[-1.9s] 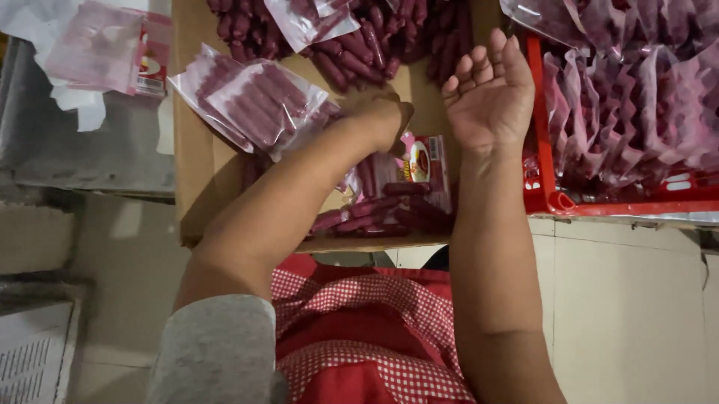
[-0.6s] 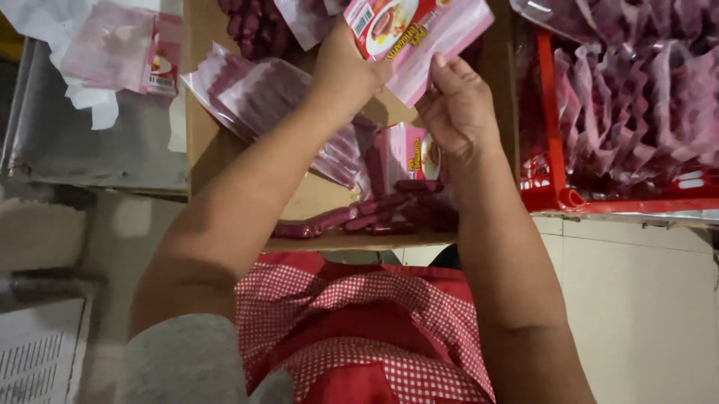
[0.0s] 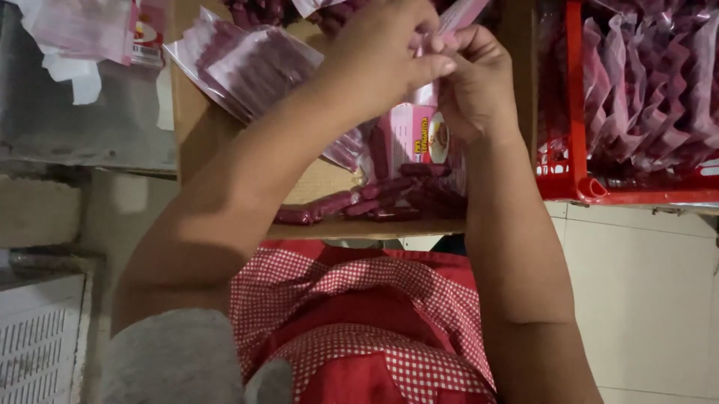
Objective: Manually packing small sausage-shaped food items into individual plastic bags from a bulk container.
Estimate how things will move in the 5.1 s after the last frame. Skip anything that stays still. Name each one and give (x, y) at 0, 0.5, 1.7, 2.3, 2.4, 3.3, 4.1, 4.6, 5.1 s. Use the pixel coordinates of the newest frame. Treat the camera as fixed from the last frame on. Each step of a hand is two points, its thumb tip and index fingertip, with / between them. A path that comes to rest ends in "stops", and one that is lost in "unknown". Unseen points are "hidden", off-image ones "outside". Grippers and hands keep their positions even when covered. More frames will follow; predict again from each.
pink printed plastic bag: (453, 25) (430, 61) (461, 58) (471, 59) (470, 59) (466, 50) (420, 56) (406, 66) (411, 86)
bunch of small red sausages: (429, 189) (429, 189) hidden (458, 185) (462, 186) hidden (368, 103) (370, 107) (397, 90)
left hand: (450, 65)/(434, 46) (420, 60)/(412, 63) (428, 185)/(467, 167) (426, 178)/(448, 168) (430, 192)/(447, 184) (378, 164)/(372, 163) (386, 120)/(393, 85) (398, 111)/(399, 87) (388, 95)/(390, 62)
right hand: (429, 49)/(450, 47) (435, 38)/(435, 63) (491, 34)/(485, 32) (503, 25)/(512, 47) (504, 30)/(507, 46) (505, 14)/(501, 30) (442, 44)/(440, 12) (414, 51)/(405, 43) (421, 48)/(413, 41)

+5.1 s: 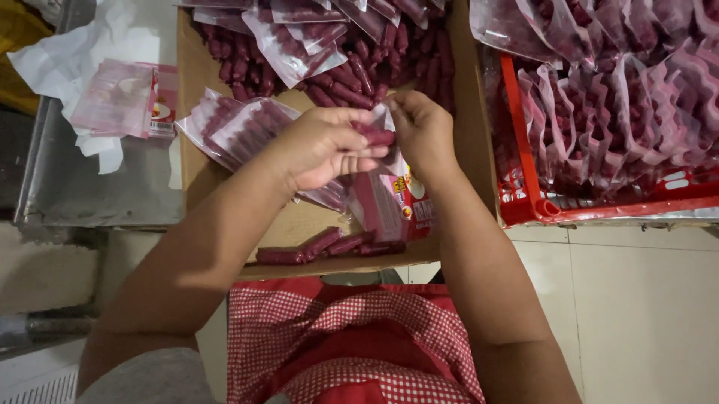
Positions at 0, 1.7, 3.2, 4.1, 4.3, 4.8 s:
pink printed plastic bag: (388, 135) (380, 95) (423, 82) (296, 140) (293, 151) (257, 140)
pink printed plastic bag: (393, 204) (393, 204) (393, 204) (393, 204) (393, 204) (404, 190)
bunch of small red sausages: (373, 139) (370, 110) (399, 97) (294, 147) (293, 158) (282, 148)
left hand: (366, 144)/(367, 117) (343, 103)/(356, 95) (400, 50)/(361, 8) (262, 102)/(266, 114) (252, 116)/(265, 95) (398, 182)/(391, 157)
right hand: (392, 103)/(385, 99) (438, 81)/(431, 76) (439, 78)/(397, 72) (459, 76)/(430, 79) (466, 75)/(441, 76) (464, 72)/(462, 71)

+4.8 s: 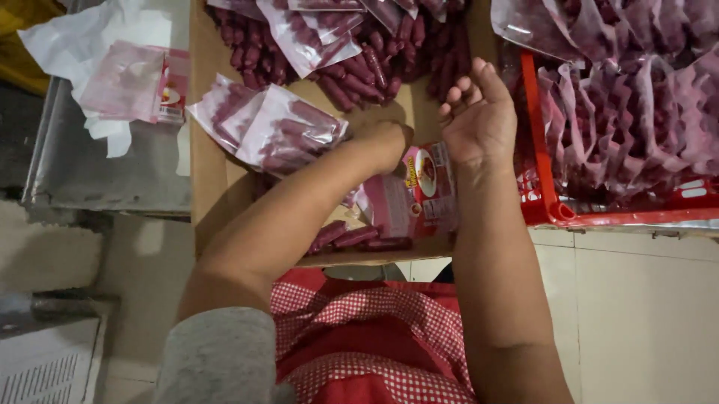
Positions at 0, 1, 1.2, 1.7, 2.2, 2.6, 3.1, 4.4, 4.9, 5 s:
pink printed plastic bag: (413, 185) (409, 66) (417, 96) (403, 104) (399, 106) (395, 110) (395, 112) (392, 111) (403, 106) (403, 106)
bunch of small red sausages: (340, 237) (340, 237) (340, 237) (340, 237) (338, 225) (336, 217) (313, 225) (329, 220) (403, 218) (407, 217)
left hand: (406, 177)/(401, 151) (369, 82)/(344, 35) (388, 75)/(377, 67) (381, 126)/(370, 125) (340, 226)/(364, 209) (357, 221)/(378, 211) (298, 231)/(301, 226) (308, 225)/(324, 218) (390, 246)/(387, 238) (393, 248)/(387, 237)
right hand: (482, 66)/(479, 64) (426, 80)/(422, 80) (415, 81)/(424, 100) (427, 87)/(429, 82) (419, 85)/(422, 93) (415, 89)/(414, 104) (411, 94)/(411, 113) (404, 96)/(393, 106) (421, 91)/(416, 87) (423, 84)/(430, 67)

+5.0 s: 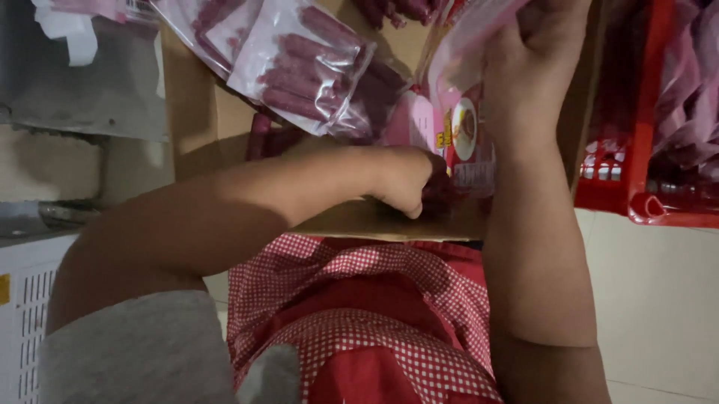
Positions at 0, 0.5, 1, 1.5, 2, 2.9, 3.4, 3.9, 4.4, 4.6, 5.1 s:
pink printed plastic bag: (466, 47) (469, 41) (441, 46) (449, 48) (439, 70) (431, 57) (433, 66) (427, 69) (443, 63) (444, 52) outside
bunch of small red sausages: (433, 182) (426, 196) (395, 147) (390, 75) (424, 52) (428, 58) (436, 69) (429, 77) (434, 64) (437, 59) (463, 14)
small red sausage: (412, 213) (420, 221) (383, 224) (383, 224) (383, 224) (383, 224) (381, 196) (378, 167) (431, 35) hidden hidden
left hand: (411, 217)/(405, 202) (414, 221)/(413, 210) (391, 190)/(415, 138) (400, 129)/(398, 54) (401, 114)/(417, 63) (420, 55)/(440, 22) (392, 185)/(386, 184) (371, 152)/(371, 163) (438, 59)/(429, 60) (433, 43)/(453, 38) outside
right hand: (493, 7)/outside (502, 12)/(488, 15) (468, 31)/outside (429, 36)/(428, 4) (454, 9)/(435, 4) (472, 0)/outside outside (471, 6)/(447, 2) (458, 13)/(434, 12) (486, 1)/outside (501, 34)/(463, 3)

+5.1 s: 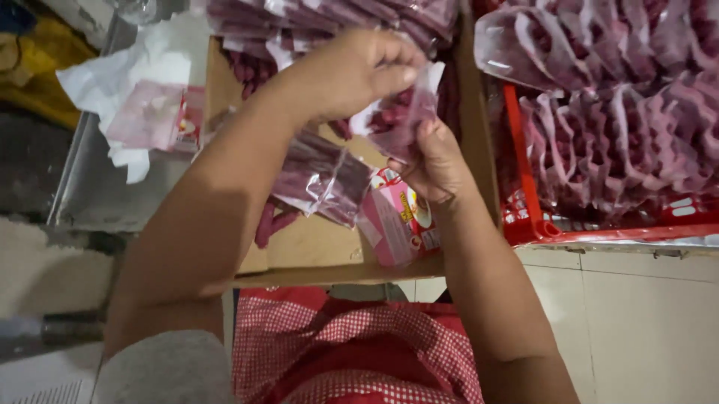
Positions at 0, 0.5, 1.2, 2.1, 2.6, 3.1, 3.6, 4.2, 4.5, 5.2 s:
pink printed plastic bag: (399, 112) (425, 97) (426, 102) (312, 96) (255, 142) (241, 149) stops
pink printed plastic bag: (401, 219) (401, 219) (401, 219) (401, 219) (401, 219) (410, 215) (380, 89) (385, 118) (387, 128) (417, 137)
bunch of small red sausages: (399, 121) (406, 109) (407, 113) (306, 105) (277, 131) (255, 152) stops
pair of small red sausages: (272, 224) (272, 224) (272, 224) (272, 224) (272, 224) (272, 224) (272, 224) (272, 224) (267, 217) (257, 202)
left hand: (416, 73)/(425, 75) (389, 96)/(401, 80) (376, 117)/(375, 112) (296, 59)/(302, 74) (312, 127)/(324, 122) (396, 192)/(398, 187) (357, 95)/(358, 75) (352, 98)/(335, 88) (391, 132)/(381, 133) (280, 217)/(282, 213)
right hand: (422, 129)/(400, 116) (422, 121)/(408, 88) (452, 92)/(415, 85) (424, 99)/(413, 105) (454, 96)/(449, 90) (464, 93)/(462, 89) (384, 132)/(367, 151) (398, 120)/(414, 134) (401, 117)/(391, 133) (455, 119)/(442, 101)

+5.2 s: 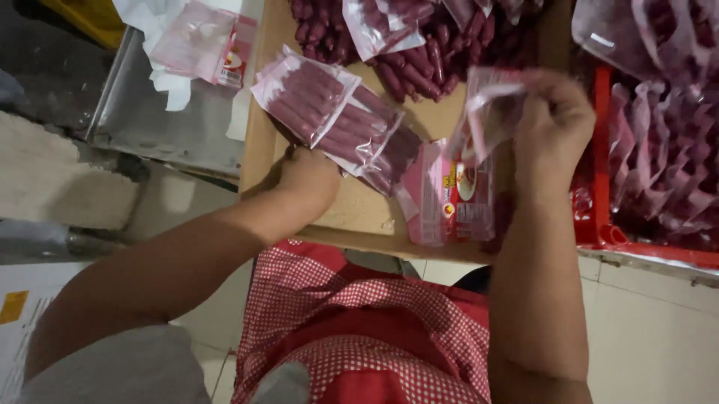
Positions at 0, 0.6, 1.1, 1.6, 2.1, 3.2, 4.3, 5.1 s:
pink printed plastic bag: (494, 112) (472, 147) (475, 151) (471, 157) (580, 59) (562, 44) (540, 69) (578, 57)
pair of small red sausages: (297, 155) (371, 194) (460, 155) (461, 166) (538, 87) (521, 79) (499, 99) (539, 88)
few small red sausages: hidden hidden hidden hidden hidden (420, 7) (541, 20) (588, 63)
left hand: (317, 174)/(318, 171) (397, 190)/(406, 180) (463, 171)/(466, 131) (468, 155)/(489, 147) (570, 8)/outside (436, 16)/(423, 3) (529, 19)/outside (450, 67)/(438, 38)
right hand: (537, 99)/(529, 75) (487, 124)/(485, 109) (480, 126)/(478, 115) (491, 123)/(487, 105) (587, 75)/(553, 45) (621, 54)/(544, 40) (620, 81)/(516, 42) (677, 75)/(597, 45)

